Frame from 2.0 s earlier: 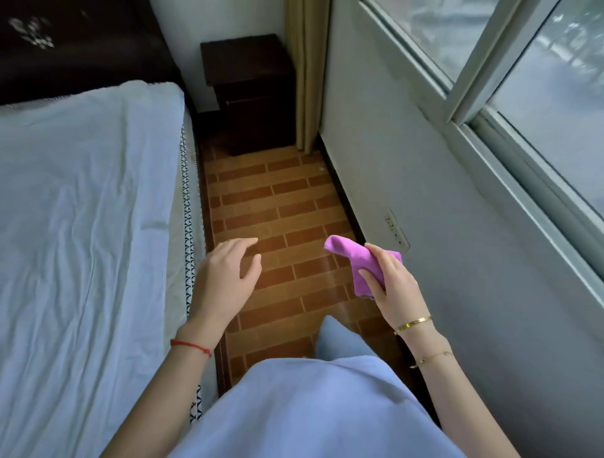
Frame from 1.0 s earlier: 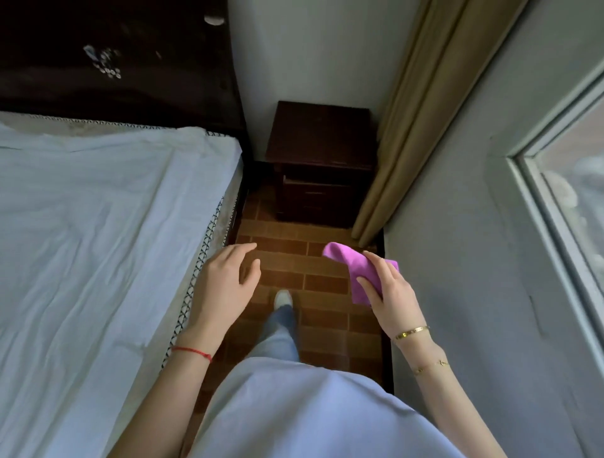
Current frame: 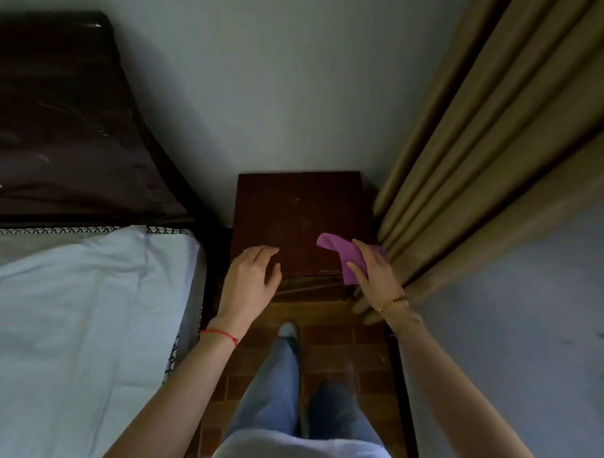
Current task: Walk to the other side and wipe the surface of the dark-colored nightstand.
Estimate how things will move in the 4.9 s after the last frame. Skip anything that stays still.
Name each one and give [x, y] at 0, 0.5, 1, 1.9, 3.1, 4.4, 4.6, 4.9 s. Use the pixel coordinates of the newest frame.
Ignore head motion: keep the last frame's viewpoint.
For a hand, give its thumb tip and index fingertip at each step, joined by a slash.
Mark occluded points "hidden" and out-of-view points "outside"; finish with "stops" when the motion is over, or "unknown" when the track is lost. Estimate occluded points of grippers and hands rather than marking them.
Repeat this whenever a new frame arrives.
pink-purple cleaning cloth: [351, 255] [337, 242] [344, 241] [338, 243] [328, 184] [330, 219] [341, 215] [349, 230]
left hand: [276, 265]/[275, 251] [293, 248]/[291, 235] stops
right hand: [351, 262]/[357, 239] [327, 248]/[329, 232] [333, 247]/[334, 228] [329, 251]/[327, 230] [315, 191]/[319, 175] [323, 227]/[320, 210] [331, 222]/[332, 205] [337, 238]/[339, 219]

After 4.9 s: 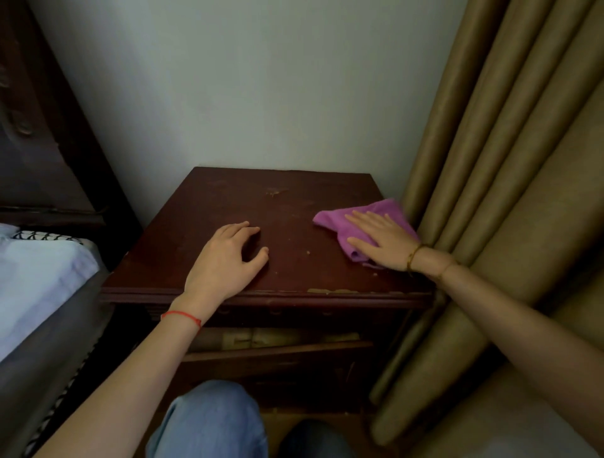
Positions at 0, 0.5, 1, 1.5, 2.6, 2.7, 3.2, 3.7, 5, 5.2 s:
pink-purple cleaning cloth: [367, 229] [386, 248] [356, 260] [347, 236] [336, 179] [313, 183] [312, 196] [335, 207] [369, 261] [374, 242]
right hand: [346, 241]/[347, 215] [363, 257]/[365, 228] [335, 282]/[329, 243] [333, 249]/[328, 220] [316, 184]/[320, 169] [297, 191]/[298, 175] [300, 206]/[298, 188] [317, 216]/[317, 197] [350, 278]/[342, 241] [353, 253]/[350, 226]

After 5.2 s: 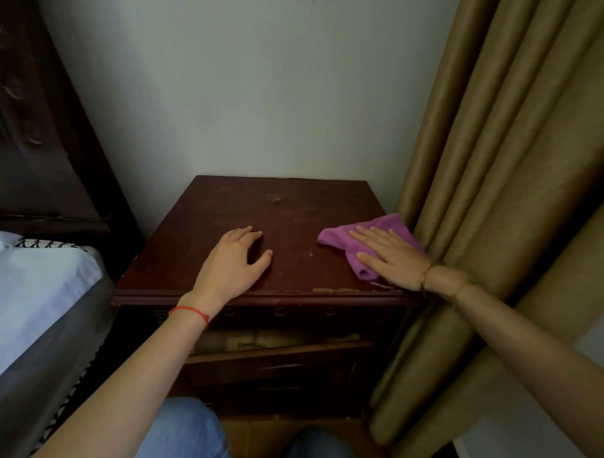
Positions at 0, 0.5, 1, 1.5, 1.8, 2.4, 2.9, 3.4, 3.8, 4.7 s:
pink-purple cleaning cloth: [373, 244] [323, 232] [308, 221] [279, 205] [309, 186] [285, 197] [284, 237] [305, 255] [320, 257] [383, 244]
left hand: [271, 248]/[260, 226] [234, 247]/[220, 228] stops
right hand: [354, 254]/[350, 229] [306, 242]/[301, 220] [293, 231]/[288, 210] [267, 214]/[265, 197] [293, 191]/[296, 178] [272, 205]/[270, 188] [275, 252]/[262, 226] [294, 269]/[280, 240] [308, 272]/[294, 244] [365, 253]/[361, 228]

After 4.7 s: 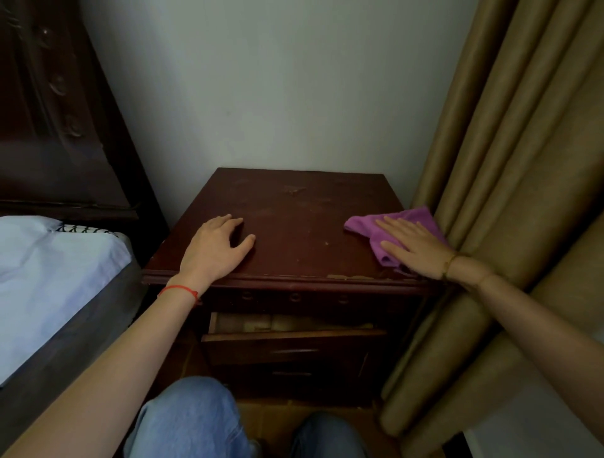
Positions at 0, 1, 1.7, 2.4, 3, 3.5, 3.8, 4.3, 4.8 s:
pink-purple cleaning cloth: [398, 235] [372, 190] [341, 178] [356, 199] [392, 235] [362, 249] [337, 227] [305, 222] [291, 190]
left hand: [253, 234]/[240, 216] [272, 227]/[262, 207] [274, 227]/[263, 207] [273, 227]/[262, 207] [273, 228]/[261, 210] [272, 228]/[261, 210] [250, 231]/[241, 211] [237, 232]/[224, 214] [237, 229]/[224, 211]
right hand: [380, 243]/[377, 219] [352, 194]/[358, 180] [323, 182]/[327, 168] [340, 208]/[339, 191] [377, 247]/[368, 220] [349, 264]/[335, 235] [321, 238]/[314, 215] [294, 233]/[284, 211] [278, 199]/[276, 183]

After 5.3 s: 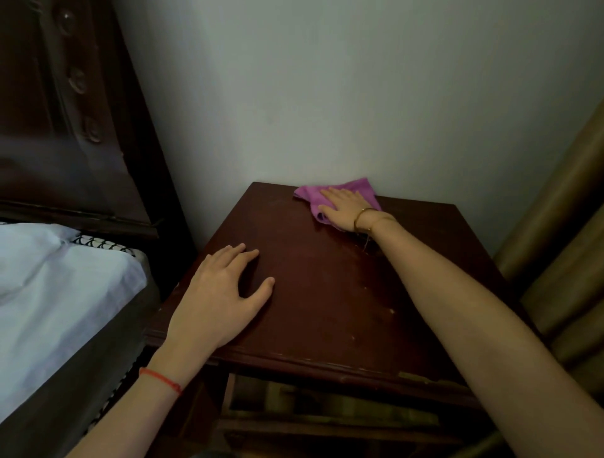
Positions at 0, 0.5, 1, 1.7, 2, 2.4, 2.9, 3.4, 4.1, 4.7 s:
pink-purple cleaning cloth: [340, 199] [363, 227] [382, 261] [375, 293] [399, 233] [395, 224] [353, 239] [380, 304] [438, 271] [345, 310]
left hand: [273, 277]/[258, 243] [271, 278]/[257, 246] [273, 278]/[257, 250] [273, 278]/[258, 250] [272, 277]/[257, 248] [271, 278]/[256, 248] [272, 276]/[257, 245] [273, 278]/[256, 249] [272, 277]/[256, 249] [248, 277]/[238, 253]
right hand: [320, 207]/[323, 190] [346, 237]/[342, 214] [363, 281]/[353, 246] [361, 314]/[345, 273] [375, 241]/[376, 219] [374, 230]/[374, 210] [339, 253]/[331, 227] [368, 330]/[344, 283] [416, 282]/[410, 250] [330, 330]/[312, 287]

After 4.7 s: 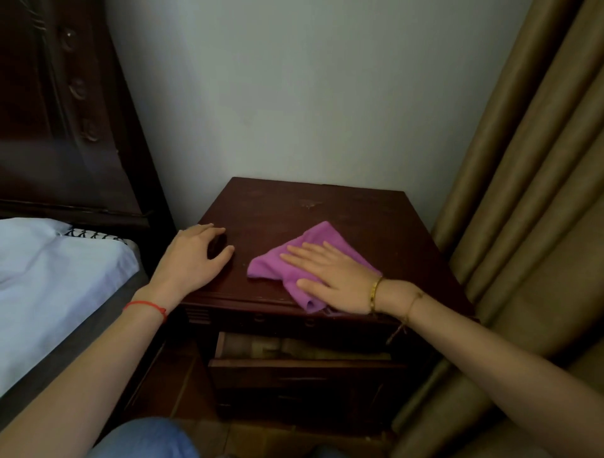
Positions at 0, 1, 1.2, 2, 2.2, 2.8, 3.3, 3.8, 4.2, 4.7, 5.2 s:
pink-purple cleaning cloth: [310, 264] [287, 228] [306, 200] [284, 201] [288, 205] [299, 217] [297, 234] [288, 249] [284, 242] [289, 221] [291, 188]
right hand: [298, 279]/[284, 250] [279, 240]/[268, 218] [292, 206]/[291, 191] [271, 212]/[269, 195] [278, 216]/[273, 200] [284, 228]/[280, 209] [284, 248]/[276, 224] [277, 266]/[263, 238] [271, 258]/[260, 232] [274, 233]/[270, 213] [274, 196]/[277, 182]

